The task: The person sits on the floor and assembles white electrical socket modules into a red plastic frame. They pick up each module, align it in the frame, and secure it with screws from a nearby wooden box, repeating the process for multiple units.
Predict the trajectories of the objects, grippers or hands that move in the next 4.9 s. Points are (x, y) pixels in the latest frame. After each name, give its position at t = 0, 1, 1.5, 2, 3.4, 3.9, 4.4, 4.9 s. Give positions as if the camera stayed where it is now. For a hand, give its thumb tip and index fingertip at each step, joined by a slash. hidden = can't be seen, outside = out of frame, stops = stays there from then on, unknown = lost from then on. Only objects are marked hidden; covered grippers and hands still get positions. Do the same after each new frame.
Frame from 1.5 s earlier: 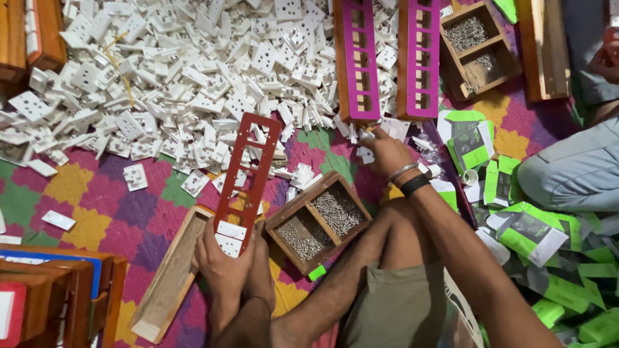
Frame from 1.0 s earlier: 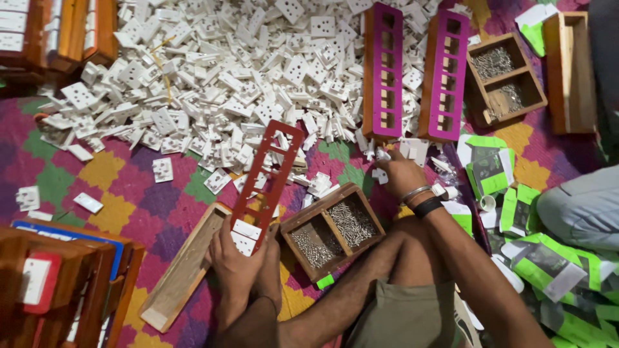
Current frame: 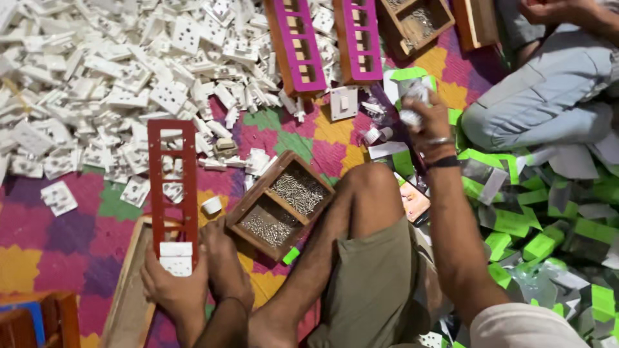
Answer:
red plastic frame: (173, 193) (181, 194) (175, 179) (167, 186) (188, 163) (196, 170) (210, 167) (229, 161)
handful of white modules: (414, 102) (430, 61) (418, 46) stops
white switch module: hidden hidden hidden hidden (222, 190) (201, 215) (189, 226) (207, 206)
left hand: (208, 247)/(160, 238) (208, 240)/(155, 235) (198, 241)/(142, 238) (190, 248)/(131, 245) (203, 233)/(140, 216) (207, 240)/(147, 217) (213, 245)/(164, 213) (219, 225)/(174, 205)
right hand: (409, 104)/(413, 92) (423, 70)/(435, 52) (279, 131)/(278, 116) (246, 133)/(239, 124) (223, 205)/(224, 185) (214, 207)/(197, 200) (196, 206)/(171, 204) (244, 212)/(230, 200)

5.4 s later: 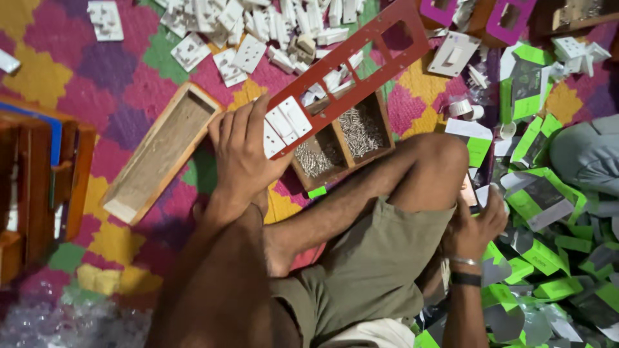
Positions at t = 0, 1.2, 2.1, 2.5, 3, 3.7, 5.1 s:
red plastic frame: (343, 79) (332, 89) (323, 72) (316, 68) (289, 123) (268, 4) hidden
white switch module: (295, 116) (293, 123) (281, 120) (269, 128) (241, 133) (154, 66) hidden
left hand: (292, 140)/(265, 96) (282, 160)/(267, 102) (284, 145)/(249, 104) (285, 159)/(239, 113) (239, 214)/(186, 163) (188, 168)/(58, 68) (166, 204)/(72, 152)
right hand: (456, 215)/(460, 195) (302, 124)/(295, 114) (455, 142)/(456, 140) (443, 280)/(459, 265) (431, 274)/(453, 262) (424, 265)/(445, 252) (430, 266)/(444, 251)

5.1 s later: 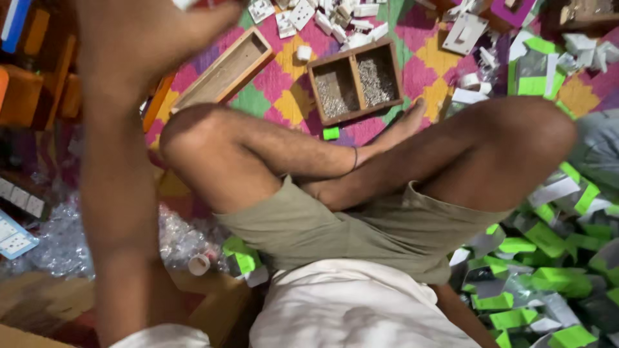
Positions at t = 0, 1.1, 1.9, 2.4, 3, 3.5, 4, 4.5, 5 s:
red plastic frame: hidden (377, 45) (377, 51) (369, 40) (375, 42) (380, 58) (378, 58) (374, 43) (345, 43)
white switch module: hidden (329, 70) (331, 77) (322, 77) (328, 79) (335, 84) (335, 84) (323, 70) (297, 71)
smartphone with lit screen: hidden hidden hidden hidden (500, 196) (472, 239) (471, 237) (450, 223) (450, 223)
left hand: (223, 65)/outside (321, 96)/(309, 41) (340, 97)/(322, 43) (333, 93)/(316, 48) (338, 99)/(321, 52) (344, 105)/(329, 57) (342, 103)/(330, 57) (332, 89)/(311, 39) (312, 89)/(284, 44)
right hand: (431, 232)/(447, 221) (532, 173)/(539, 187) (423, 30)/(439, 19) (596, 157)/(595, 155) (510, 169)/(499, 170) (492, 236)/(486, 241) (469, 244)/(494, 228) (512, 79)/(520, 79) (396, 59)/(393, 64)

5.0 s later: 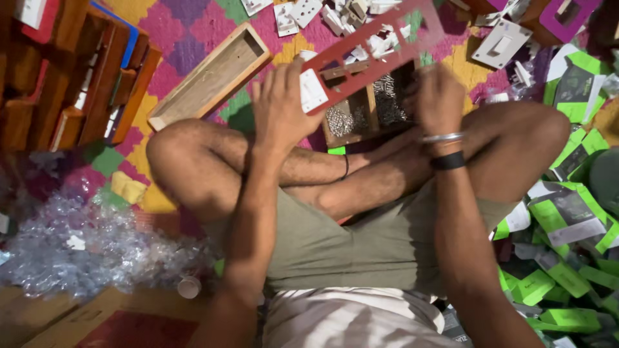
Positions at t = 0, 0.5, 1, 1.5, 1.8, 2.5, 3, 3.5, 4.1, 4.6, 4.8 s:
red plastic frame: (368, 56) (358, 56) (353, 58) (351, 54) (353, 56) (362, 42) (367, 56) (327, 65) (327, 66) (358, 69) (373, 70)
white switch module: (313, 87) (312, 92) (315, 92) (317, 92) (318, 92) (318, 86) (327, 92) (315, 83) (316, 81) (324, 94) (334, 107)
small metal screw: hidden hidden (376, 94) (331, 104) (326, 104) (332, 92) hidden hidden hidden hidden hidden
small metal screw: hidden hidden hidden hidden hidden hidden hidden hidden hidden (365, 88) (346, 92)
left hand: (329, 105)/(299, 58) (328, 107)/(289, 63) (328, 110)/(291, 67) (318, 116)/(294, 66) (318, 115)/(297, 66) (323, 112)/(293, 62) (322, 109)/(299, 61) (325, 101)/(292, 59) (325, 104)/(295, 58) (328, 115)/(301, 69) (325, 130)/(318, 76)
right hand: (421, 70)/(416, 73) (385, 98)/(384, 94) (377, 93)/(378, 87) (338, 104)/(336, 100) (331, 104)/(331, 100) (335, 94)/(338, 104) (334, 102)/(336, 109) (401, 100)/(405, 98) (383, 101)/(389, 100) (367, 88)/(374, 88) (349, 93)/(355, 87)

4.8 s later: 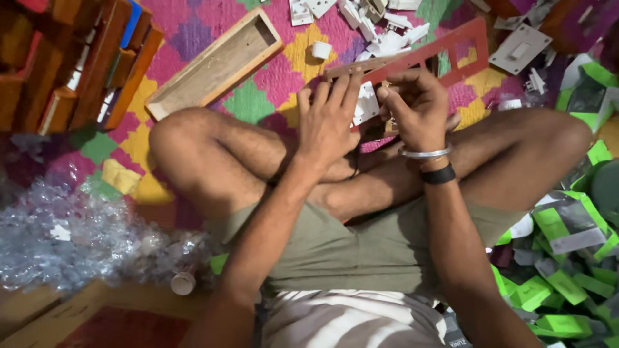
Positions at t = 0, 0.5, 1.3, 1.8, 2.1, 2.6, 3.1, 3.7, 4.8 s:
red plastic frame: (416, 66) (419, 69) (378, 34) (400, 57) (406, 60) (411, 65) (414, 63) (439, 73) (381, 37)
white switch module: (368, 101) (371, 105) (333, 71) (357, 83) (359, 97) (362, 103) (363, 97) (373, 105) (336, 66)
left hand: (352, 124)/(357, 65) (356, 132)/(364, 69) (343, 92)/(310, 46) (339, 103)/(339, 60) (339, 110)/(345, 67) (343, 112)/(352, 68) (339, 112)/(348, 67) (347, 111)/(359, 70) (340, 91)/(308, 49)
right hand: (386, 87)/(393, 82) (378, 92)/(381, 84) (396, 92)/(396, 88) (369, 89)/(369, 86) (363, 85)/(364, 83) (365, 90)/(363, 77) (370, 84)/(371, 75) (374, 89)/(377, 84) (396, 95)/(392, 88)

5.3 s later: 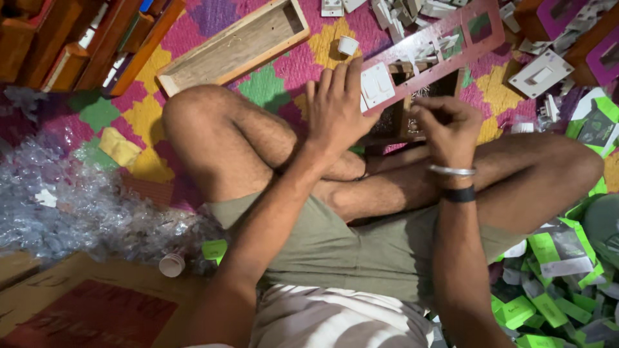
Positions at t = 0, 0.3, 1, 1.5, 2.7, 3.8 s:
red plastic frame: (430, 58) (430, 60) (435, 55) (444, 55) (448, 46) (440, 58)
white switch module: (379, 83) (384, 85) (386, 83) (390, 83) (391, 84) (389, 95)
small metal screw: (411, 104) (378, 109) (382, 102) hidden hidden hidden
left hand: (374, 107)/(357, 57) (368, 106)/(364, 60) (366, 109)/(364, 63) (375, 115)/(366, 59) (371, 112)/(366, 57) (388, 123)/(379, 64)
right hand: (416, 107)/(418, 101) (385, 109)/(384, 102) (387, 103)/(397, 114) (390, 99)/(387, 109) (386, 103)/(386, 109) (425, 86)/(413, 95)

